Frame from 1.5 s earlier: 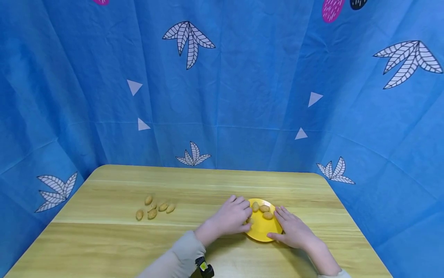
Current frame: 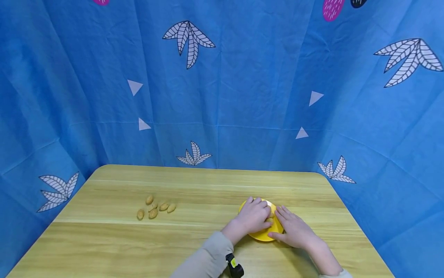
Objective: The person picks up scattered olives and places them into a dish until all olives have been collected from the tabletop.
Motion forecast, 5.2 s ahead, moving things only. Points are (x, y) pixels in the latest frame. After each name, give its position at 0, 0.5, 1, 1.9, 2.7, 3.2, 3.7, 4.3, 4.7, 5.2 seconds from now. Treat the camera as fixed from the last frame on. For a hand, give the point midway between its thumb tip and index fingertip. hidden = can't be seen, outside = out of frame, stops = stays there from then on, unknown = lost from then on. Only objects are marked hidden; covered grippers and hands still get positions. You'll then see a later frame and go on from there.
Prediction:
left hand: (271, 220) (272, 221) (270, 221) (259, 217) (232, 217) (217, 218) (202, 216) (182, 210) (176, 210) (175, 207)

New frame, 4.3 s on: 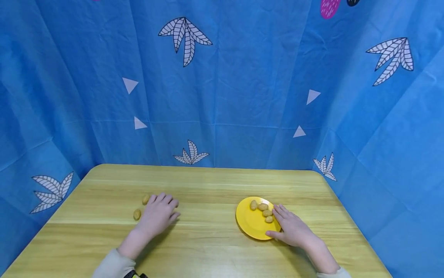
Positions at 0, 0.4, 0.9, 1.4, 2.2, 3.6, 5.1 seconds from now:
tan olive: (169, 207) (169, 207) (169, 207) (170, 207) (173, 207) (197, 195) (239, 197)
left hand: (180, 209) (174, 208) (172, 206) (171, 206) (173, 205) (200, 193) (241, 197)

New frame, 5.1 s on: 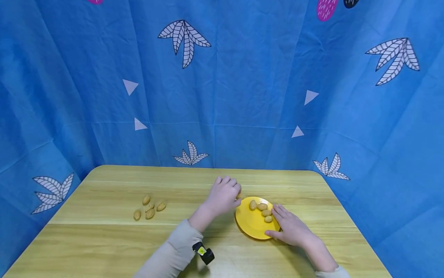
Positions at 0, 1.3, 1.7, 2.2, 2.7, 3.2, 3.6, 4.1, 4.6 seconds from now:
tan olive: (239, 196) (249, 208) stops
left hand: (240, 196) (247, 204) (248, 203) (247, 200) (243, 200) (237, 203) (226, 207) (210, 207) (195, 208)

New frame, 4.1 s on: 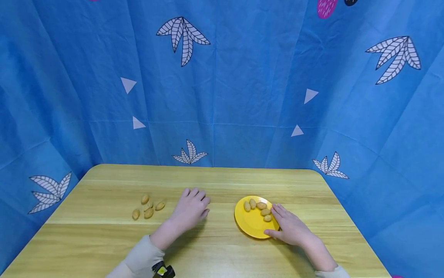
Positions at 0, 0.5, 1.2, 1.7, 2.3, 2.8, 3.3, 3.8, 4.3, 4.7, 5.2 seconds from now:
tan olive: (148, 213) (148, 213) (148, 213) (148, 213) (148, 213) (151, 211) (155, 210) (162, 206) (173, 204) (186, 202) (202, 202)
left hand: (210, 206) (194, 207) (169, 210) (156, 212) (152, 212) (153, 210) (156, 208) (163, 207) (177, 203) (188, 201) (203, 201)

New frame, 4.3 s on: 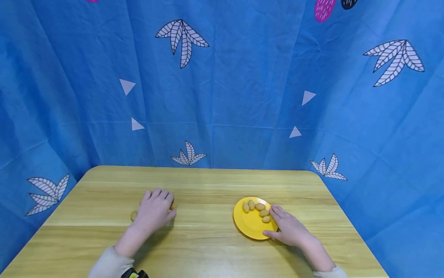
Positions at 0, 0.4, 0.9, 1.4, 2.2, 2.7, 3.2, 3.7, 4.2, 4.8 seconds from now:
tan olive: (171, 206) (184, 204) (200, 203) (217, 204) (241, 206) (249, 209) (252, 212) (255, 212) stops
left hand: (175, 205) (187, 203) (201, 203) (217, 204) (241, 205) (250, 209) (253, 213) (256, 211) stops

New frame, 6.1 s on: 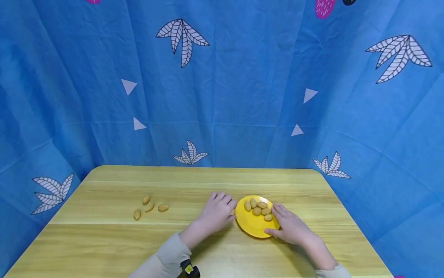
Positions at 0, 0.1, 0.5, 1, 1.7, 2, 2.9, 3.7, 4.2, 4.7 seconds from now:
tan olive: (163, 208) (163, 208) (163, 208) (163, 208) (163, 208) (163, 208) (163, 208) (165, 207) (169, 206) (176, 208)
left hand: (237, 211) (234, 211) (221, 212) (208, 212) (188, 209) (179, 207) (167, 207) (167, 208) (171, 207) (179, 209)

